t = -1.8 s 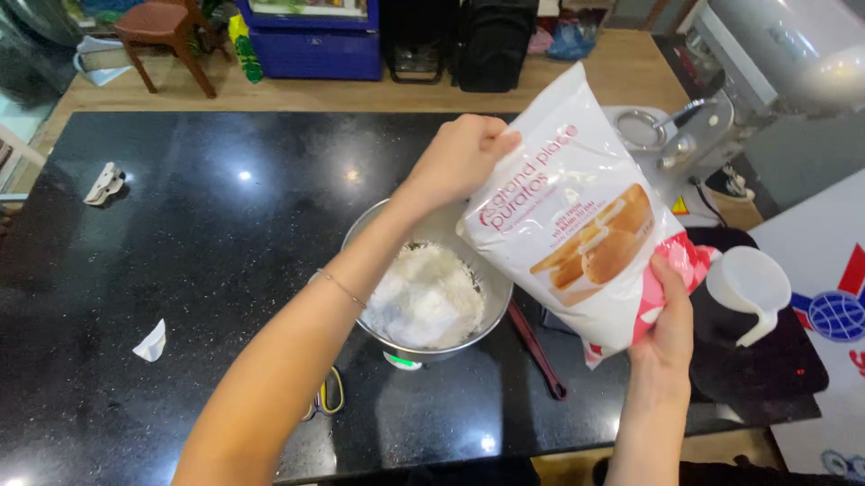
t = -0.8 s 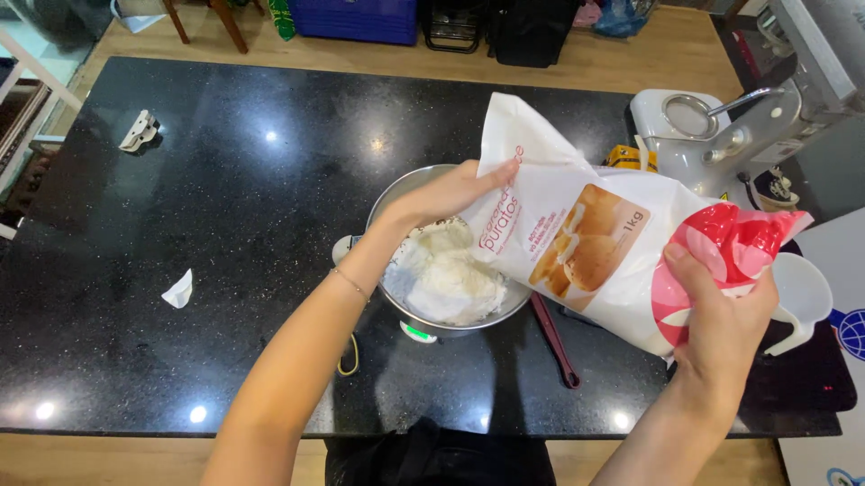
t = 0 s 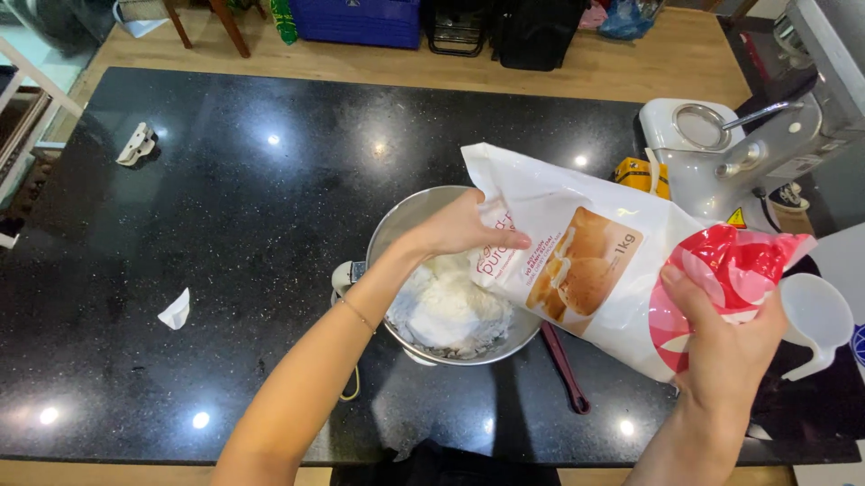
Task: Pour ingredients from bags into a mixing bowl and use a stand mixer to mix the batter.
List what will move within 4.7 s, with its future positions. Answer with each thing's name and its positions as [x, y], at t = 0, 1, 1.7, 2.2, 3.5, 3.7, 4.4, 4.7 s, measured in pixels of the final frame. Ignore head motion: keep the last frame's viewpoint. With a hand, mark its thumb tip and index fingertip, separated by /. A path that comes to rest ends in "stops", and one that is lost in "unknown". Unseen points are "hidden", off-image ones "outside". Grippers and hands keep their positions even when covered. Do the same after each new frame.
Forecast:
white and red pastry mix bag: [615, 263] [622, 264] [599, 261] [606, 269] [623, 270] [619, 273] [616, 296] [623, 299]
left hand: [523, 246]/[521, 217] [511, 200]/[513, 211] [480, 196]/[483, 193] [474, 197]/[477, 194] [504, 186]/[498, 194] [514, 182]/[501, 196] [496, 204]/[486, 215] [504, 205]/[499, 216]
right hand: [672, 275]/[712, 250] [699, 306]/[732, 282] [659, 287]/[719, 263] [660, 292]/[717, 266] [709, 302]/[745, 283] [712, 312]/[741, 290] [716, 347]/[753, 322] [716, 343]/[755, 317]

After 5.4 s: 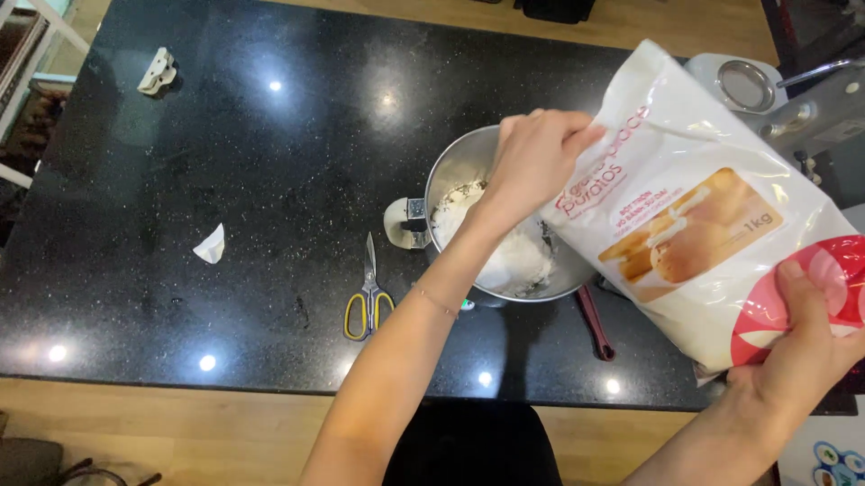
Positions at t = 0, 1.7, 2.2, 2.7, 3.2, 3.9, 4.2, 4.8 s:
white and red pastry mix bag: [703, 223] [702, 225] [703, 242] [198, 124] [33, 216] [64, 282] [65, 286] [61, 272]
left hand: [602, 129]/[589, 143] [756, 81]/[742, 65] unknown
right hand: [787, 269]/[832, 249] [752, 303]/[726, 266] [738, 322]/[707, 282] [356, 247]/[344, 200] [197, 235]/[189, 251] [100, 301]/[99, 271] [107, 292]/[111, 277] [118, 246]/[121, 237]

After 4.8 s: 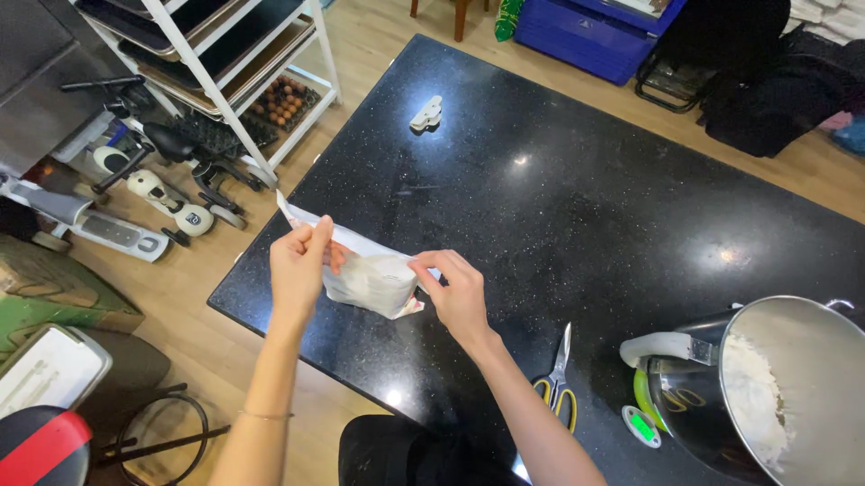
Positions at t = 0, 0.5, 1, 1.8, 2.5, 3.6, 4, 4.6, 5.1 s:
white and red pastry mix bag: [365, 274] [366, 266] [368, 262] [363, 257] [364, 259] [370, 254] [361, 239] [353, 216] [351, 231]
gray bag clip: [427, 115] [427, 115] [427, 115] [427, 115] [427, 115] [427, 115] [427, 115] [432, 126] [374, 171]
left hand: [325, 219]/[339, 246] [331, 213]/[329, 240] [331, 216]/[327, 229] [331, 211]/[320, 223] [366, 241]/[369, 234] [365, 247]/[370, 237] [350, 228]/[355, 214] [337, 216]/[352, 199] [341, 210]/[346, 205]
right hand: [414, 270]/[418, 263] [419, 262]/[419, 255] [417, 257]/[417, 245] [400, 235]/[397, 230] [408, 247]/[402, 232] [399, 260]/[396, 240] [400, 241]/[402, 235] [437, 119]/[446, 128] [392, 184]/[390, 165]

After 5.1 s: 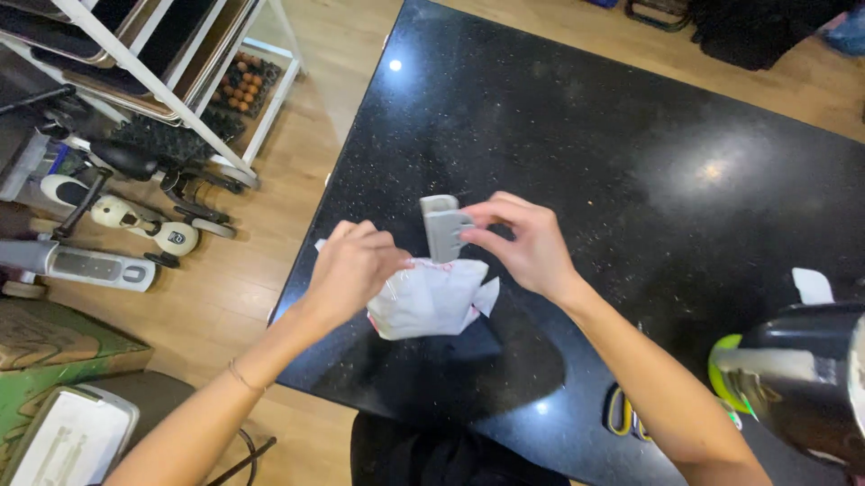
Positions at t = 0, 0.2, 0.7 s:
white and red pastry mix bag: [422, 294] [420, 310] [416, 316]
gray bag clip: [445, 227] [415, 270] [421, 277]
left hand: [404, 270]/[409, 263] [402, 280]/[398, 273] [378, 277]/[379, 251]
right hand: [467, 237]/[462, 214] [441, 271]/[435, 250] [438, 320]/[434, 267]

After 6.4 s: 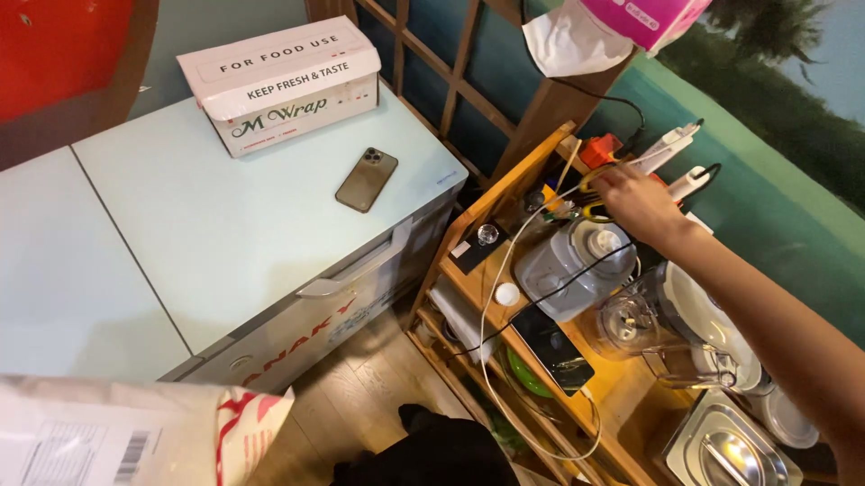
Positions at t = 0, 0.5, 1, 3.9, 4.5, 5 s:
white and red pastry mix bag: hidden [100, 464] outside hidden hidden hidden
right hand: [617, 201]/[608, 185] [504, 198]/[489, 182] outside unknown

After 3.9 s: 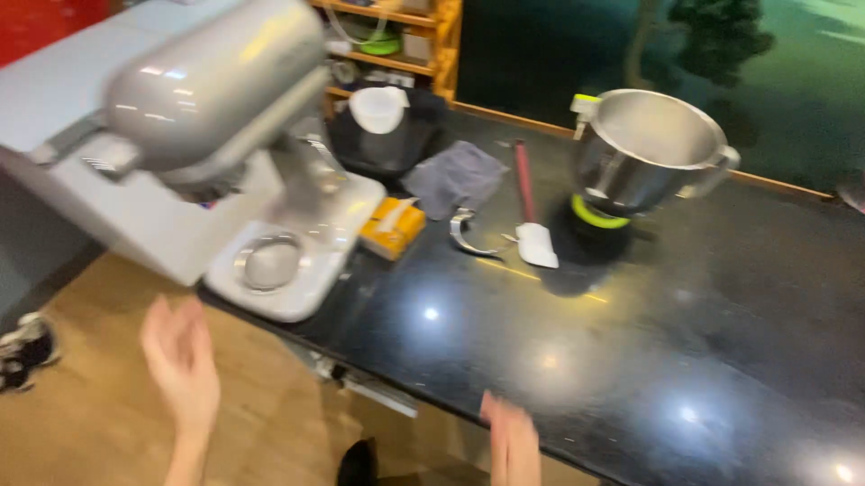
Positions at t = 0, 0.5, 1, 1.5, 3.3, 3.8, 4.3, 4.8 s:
steel mixing bowl: [649, 149] [649, 149] [649, 149] [638, 135] [406, 298] [258, 245] [259, 257] [247, 263]
left hand: [205, 332]/[171, 307] [66, 203]/[123, 181] [166, 67]/[198, 81] [385, 114]/[393, 105] [230, 222]/[261, 241] [170, 132]/[196, 156] [208, 136]/[225, 153] [118, 204]/[142, 212]
right hand: [486, 390]/[479, 365] [444, 284]/[444, 275] [562, 262]/[576, 255] [709, 118]/[711, 108] [468, 301]/[484, 310] [266, 241]/[262, 257] [256, 257]/[254, 274] [451, 229]/[467, 233]

